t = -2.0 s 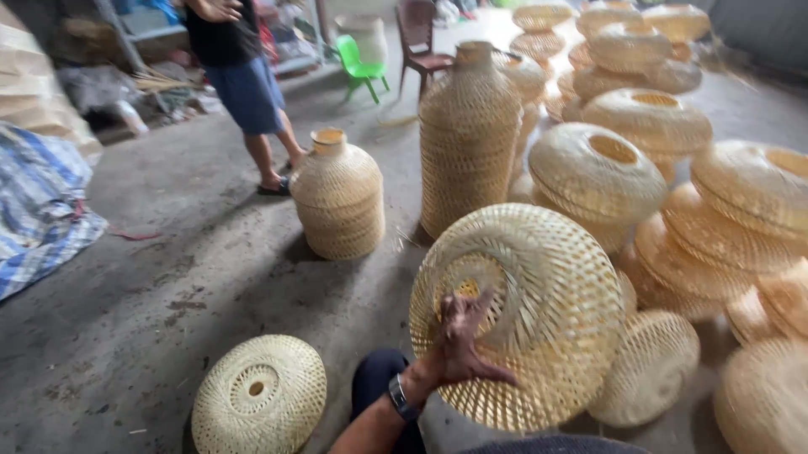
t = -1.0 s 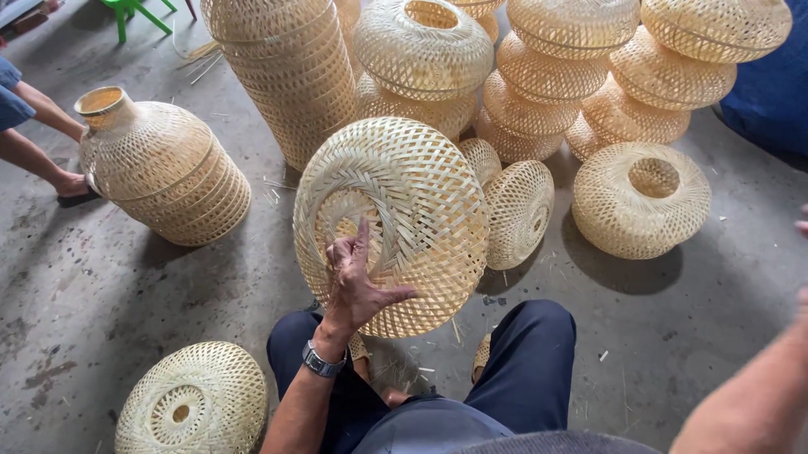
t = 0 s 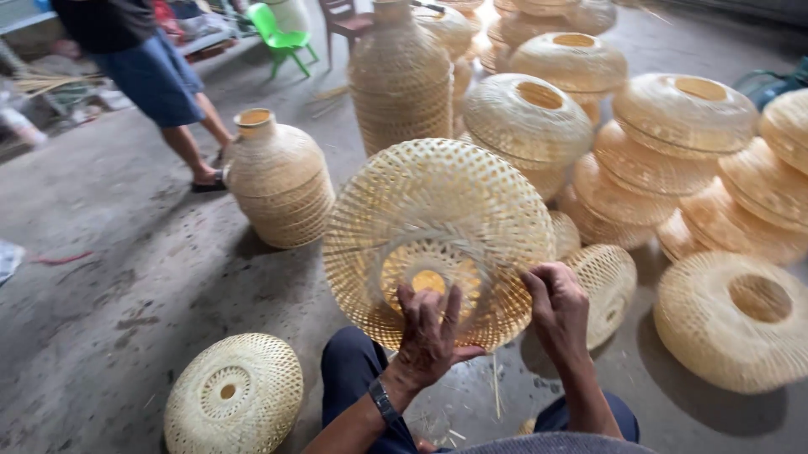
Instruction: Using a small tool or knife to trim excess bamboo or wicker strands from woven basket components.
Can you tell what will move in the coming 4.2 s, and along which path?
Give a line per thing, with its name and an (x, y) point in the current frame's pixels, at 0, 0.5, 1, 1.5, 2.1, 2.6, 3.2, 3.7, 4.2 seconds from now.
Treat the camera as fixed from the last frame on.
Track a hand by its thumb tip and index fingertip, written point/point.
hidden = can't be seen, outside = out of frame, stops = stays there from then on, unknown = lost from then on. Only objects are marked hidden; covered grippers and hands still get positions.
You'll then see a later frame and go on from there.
round woven bamboo lampshade: (438, 246) (444, 256) (442, 258) (443, 257) (441, 259) (439, 261) (485, 255) (458, 282) (473, 276)
left hand: (480, 354)/(451, 286) (480, 361)/(451, 287) (480, 363)/(453, 289) (482, 358)/(453, 286) (480, 357)/(452, 285) (479, 357)/(447, 282) (476, 375)/(455, 289) (452, 306)/(396, 263) (451, 301)/(424, 253)
right hand: (525, 275)/(527, 276) (528, 272)/(532, 278) (527, 274)/(536, 279) (517, 278)/(530, 279) (521, 283)/(530, 290) (552, 281)/(567, 277) (563, 296)/(558, 285) unknown

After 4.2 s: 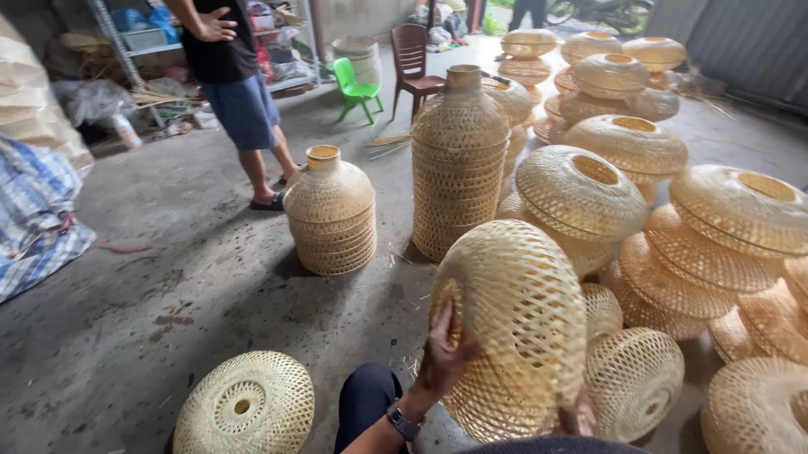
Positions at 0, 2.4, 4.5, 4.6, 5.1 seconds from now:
round woven bamboo lampshade: (508, 330) (245, 395) hidden hidden (272, 336)
left hand: (486, 350)/(463, 298) (277, 414)/(260, 377) (454, 384)/(457, 357) (446, 388)/(450, 360) (451, 398)/(450, 366)
right hand: (568, 438)/(579, 394) outside outside outside outside

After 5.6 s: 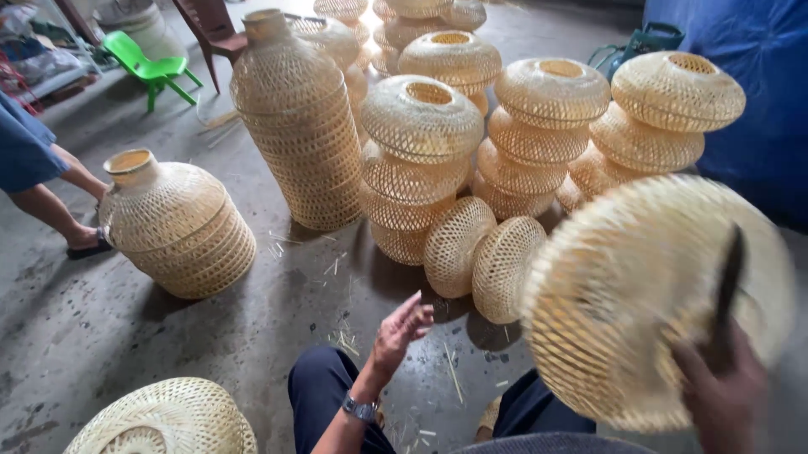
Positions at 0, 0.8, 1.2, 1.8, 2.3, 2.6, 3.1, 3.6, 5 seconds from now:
round woven bamboo lampshade: (656, 303) (474, 315) (480, 319) (433, 299) (412, 292) (410, 292) (413, 304) (411, 295) (403, 303)
knife with wooden handle: (726, 303) hidden hidden (561, 349) (563, 305) (555, 300) (566, 280) hidden hidden
left hand: (421, 320)/(419, 296) (433, 346)/(409, 300) (361, 333)/(396, 326) (335, 329)/(358, 313) (339, 325)/(336, 301) (341, 326)/(333, 299) (339, 328)/(338, 300) (349, 325)/(339, 297) (361, 338)/(324, 312)
right hand: (670, 347)/(693, 342) (542, 321)/(513, 311) (554, 345)/(536, 334) (561, 320)/(551, 315) (517, 294)/(519, 265) (493, 299)/(494, 262) (509, 264)/(484, 243) (480, 286)/(482, 258) (426, 283)/(423, 253)

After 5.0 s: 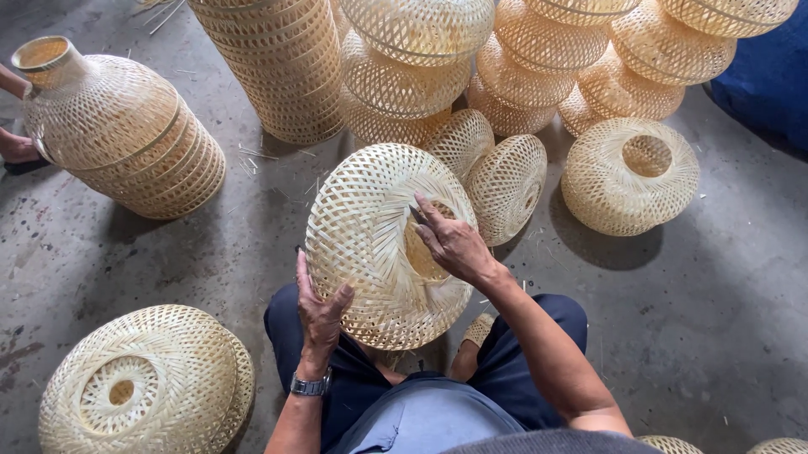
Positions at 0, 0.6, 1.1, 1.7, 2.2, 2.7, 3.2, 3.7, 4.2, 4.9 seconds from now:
round woven bamboo lampshade: (391, 246) (389, 241) (382, 231) (346, 232) (362, 170) (357, 216) (355, 228) (385, 242) (376, 231) (393, 211)
knife with wooden handle: hidden hidden (516, 298) (458, 288) (476, 278) (488, 309) (480, 296) (464, 277) (475, 275) (490, 271)
left hand: (348, 287)/(305, 255) (356, 286)/(302, 251) (296, 273)/(302, 252) (241, 274)/(268, 255) (231, 260)/(218, 240) (277, 213)/(317, 191) (269, 238)/(311, 219) (290, 233)/(335, 220) (319, 235)/(342, 227) (330, 239)/(348, 235)
right hand: (418, 227)/(415, 192) (382, 281)/(359, 255) (516, 235)/(505, 240) (447, 237)/(443, 248) (454, 249)/(483, 196) (468, 274)/(472, 238) (447, 268)/(444, 240) (434, 252)/(445, 211) (441, 248)/(444, 210) (468, 228)/(454, 226)

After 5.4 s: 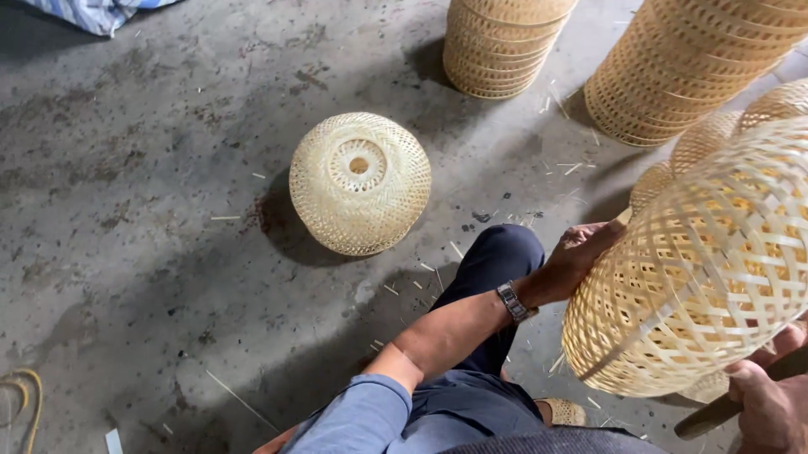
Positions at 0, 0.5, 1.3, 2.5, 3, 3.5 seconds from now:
round woven bamboo lampshade: (360, 183) (355, 176) (328, 102) (269, 173) (238, 255) (249, 261)
round woven bamboo lampshade: (701, 259) (713, 353) (708, 359) (708, 382) (700, 361) (691, 340)
knife with wooden handle: (751, 393) (759, 409) (768, 428) hidden hidden hidden
left hand: (610, 221)/(625, 240) (402, 221)/(385, 164) (348, 154)/(308, 76) (327, 202)/(293, 143) (293, 247)/(241, 229) (444, 258)/(429, 252)
right hand: (736, 363)/(772, 332) (732, 411)/(787, 402) (694, 407)/(765, 392) (730, 427)/(803, 427) unknown

